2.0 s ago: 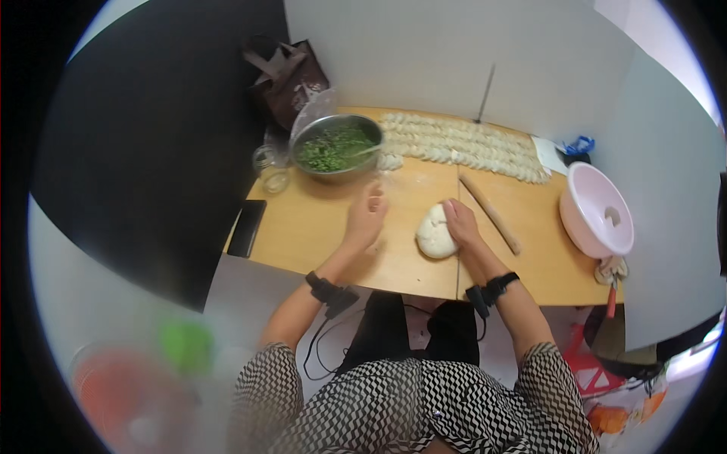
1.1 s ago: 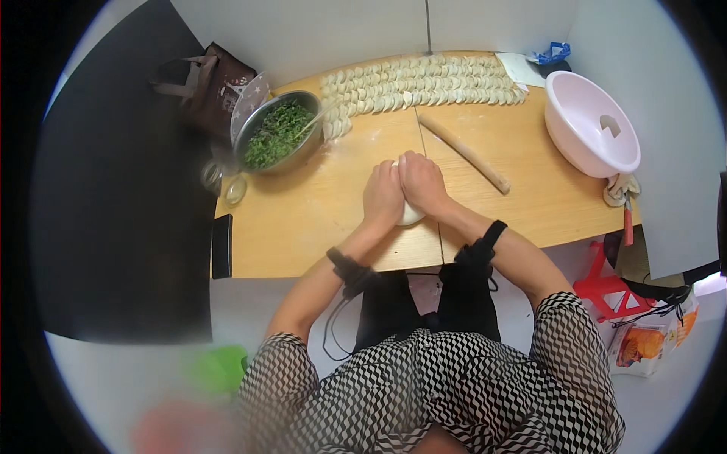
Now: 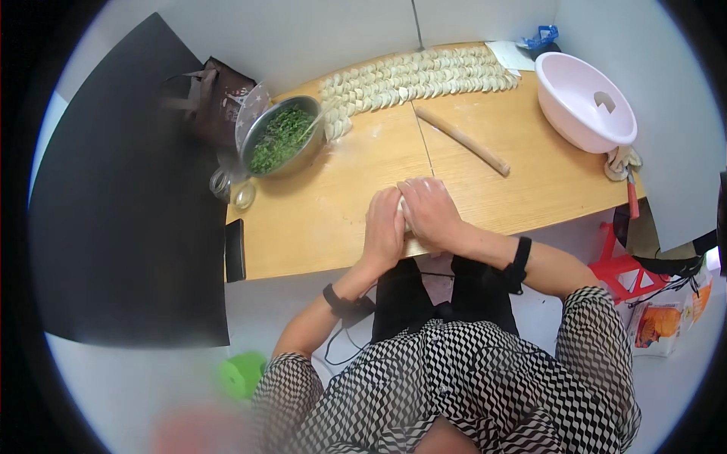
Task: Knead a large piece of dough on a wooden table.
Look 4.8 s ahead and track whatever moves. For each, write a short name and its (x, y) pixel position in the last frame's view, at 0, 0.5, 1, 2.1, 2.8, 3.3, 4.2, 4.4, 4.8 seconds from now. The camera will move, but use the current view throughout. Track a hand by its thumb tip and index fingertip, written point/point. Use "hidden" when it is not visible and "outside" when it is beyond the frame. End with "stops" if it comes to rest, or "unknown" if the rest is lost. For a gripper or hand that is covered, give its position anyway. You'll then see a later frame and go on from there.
large white dough ball: (411, 215) (396, 177) (402, 194) (402, 165) (409, 188) (406, 188) (399, 187) (401, 189) (401, 159)
left hand: (402, 211)/(400, 190) (377, 139)/(366, 129) (386, 183)/(388, 173) (380, 130)/(382, 136) (395, 186)/(390, 166) (371, 147)/(385, 143) (348, 146)/(360, 143) (340, 151)/(352, 148) (337, 149)/(350, 147)
right hand: (405, 203)/(401, 185) (381, 131)/(386, 121) (390, 185)/(397, 181) (399, 107)/(395, 116) (377, 155)/(390, 155) (384, 166)/(392, 164) (383, 178)/(386, 164) (377, 178)/(382, 172) (369, 123)/(379, 120)

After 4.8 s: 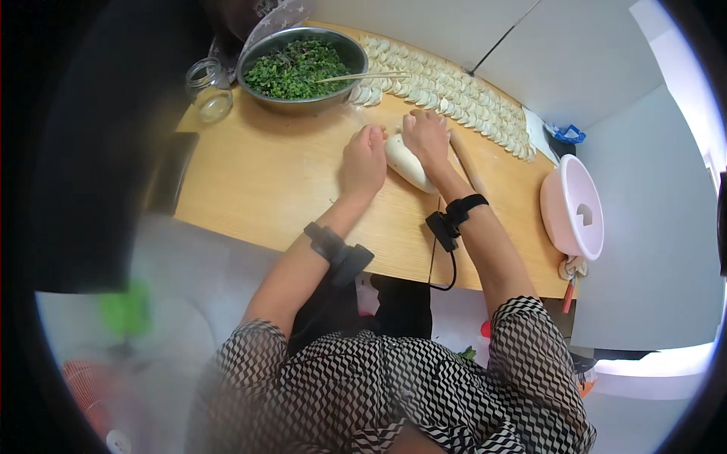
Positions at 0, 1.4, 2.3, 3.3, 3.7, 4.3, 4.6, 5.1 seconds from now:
large white dough ball: (412, 163) (418, 168) (419, 175) (417, 186) (412, 160) (413, 157) (405, 178) (388, 192)
left hand: (375, 126)/(382, 129) (394, 131)/(382, 114) (398, 134)/(395, 118) (379, 123)/(365, 99) (385, 131)/(378, 112) (373, 118)/(379, 128) (358, 110)/(366, 115) (353, 117)/(366, 128)
right hand: (407, 115)/(412, 116) (393, 127)/(402, 130) (385, 144)/(396, 147) (387, 185)/(395, 175) (390, 112)/(397, 121) (423, 144)/(434, 141) (391, 160)/(402, 141) (377, 164)/(383, 161)

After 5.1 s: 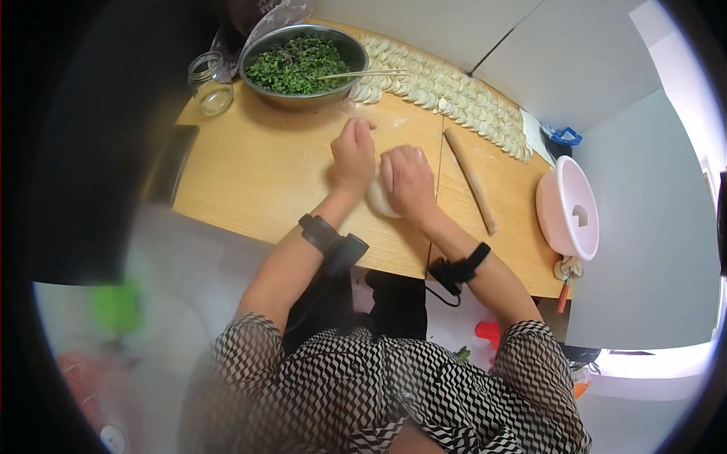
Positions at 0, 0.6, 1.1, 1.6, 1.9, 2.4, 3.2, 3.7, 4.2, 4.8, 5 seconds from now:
large white dough ball: (393, 191) (393, 175) (394, 182) (402, 155) (392, 173) (403, 195) (401, 159) (413, 202) (402, 168) (401, 156) (399, 158)
left hand: (360, 118)/(372, 128) (347, 112)/(356, 120) (346, 113)/(358, 122) (357, 114)/(367, 124) (345, 113)/(354, 119) (353, 115)/(364, 124) (355, 113)/(363, 120) (355, 113)/(364, 121) (354, 122)/(364, 131) (355, 114)/(363, 120) (355, 114)/(364, 120)
right hand: (382, 164)/(388, 161) (384, 156)/(393, 149) (380, 168)/(387, 164) (389, 110)/(393, 107) (376, 163)/(377, 154) (390, 189)/(394, 179) (375, 129)/(382, 116) (393, 220)/(403, 197) (371, 137)/(385, 140) (419, 136)/(432, 145) (409, 147)/(425, 154)

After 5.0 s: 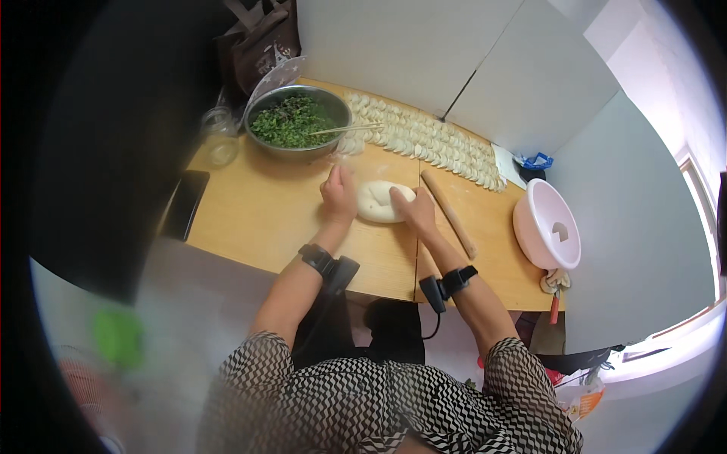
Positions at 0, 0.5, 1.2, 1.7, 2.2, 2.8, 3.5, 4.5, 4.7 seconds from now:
large white dough ball: (385, 202) (400, 241) (393, 223) (394, 246) (388, 228) (391, 237) (392, 227) (402, 254) (397, 238)
right hand: (393, 192)/(408, 197) (386, 207)/(391, 199) (379, 183)/(389, 196) (378, 235)/(387, 230) (378, 192)/(383, 202) (384, 231)/(387, 217) (380, 201)/(389, 208) (379, 255)/(390, 246) (382, 218)/(391, 224)

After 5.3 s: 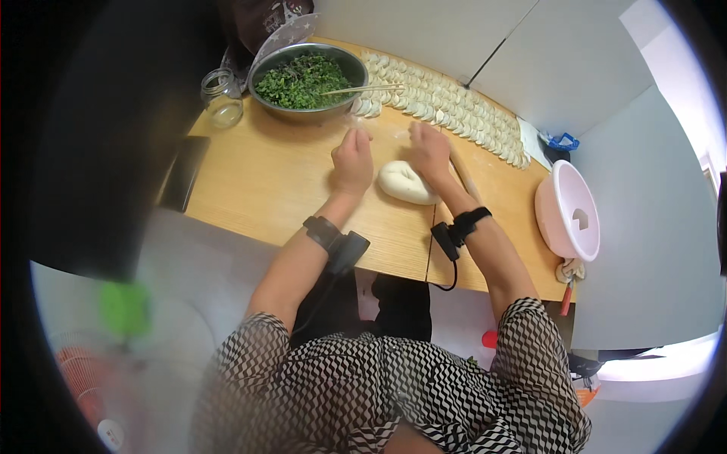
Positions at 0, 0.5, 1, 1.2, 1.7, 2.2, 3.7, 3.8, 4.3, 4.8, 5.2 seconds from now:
large white dough ball: (408, 182) (405, 183) (404, 225) (403, 219) (408, 194) (409, 227) (412, 212) (412, 205) (414, 183) (419, 228) (409, 199)
right hand: (416, 126)/(418, 135) (417, 171)/(429, 171) (384, 201)/(390, 187) (388, 182)/(397, 183) (402, 147)/(401, 165) (379, 222)/(385, 211) (392, 195)/(405, 194) (393, 177)/(406, 183) (395, 139)/(405, 144) (392, 227)/(400, 220) (386, 177)/(398, 180)

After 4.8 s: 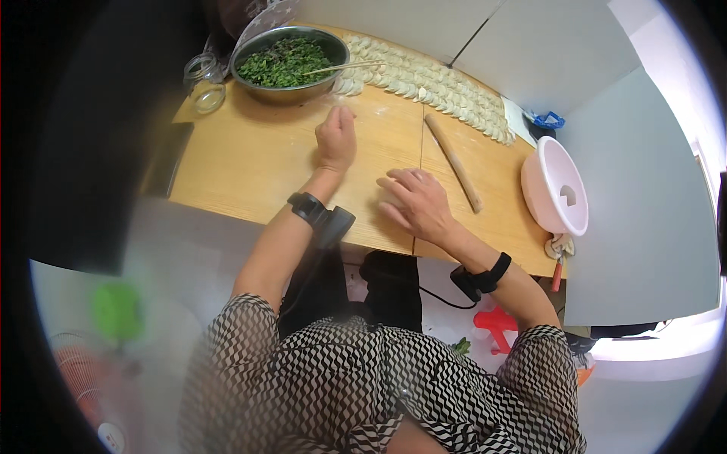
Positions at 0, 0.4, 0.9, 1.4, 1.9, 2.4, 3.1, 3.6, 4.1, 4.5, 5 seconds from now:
large white dough ball: (409, 203) (396, 177) (400, 159) (394, 165) (395, 189) (388, 165) (396, 189) (400, 155) (395, 185) (409, 188) (407, 159)
right hand: (381, 201)/(389, 194) (371, 153)/(384, 158) (403, 102)/(393, 111) (397, 172)/(410, 139) (368, 177)/(377, 170) (379, 124)/(386, 134) (370, 182)/(377, 168) (391, 118)/(395, 124) (369, 193)/(373, 173) (395, 183)/(400, 173) (394, 114)/(399, 112)

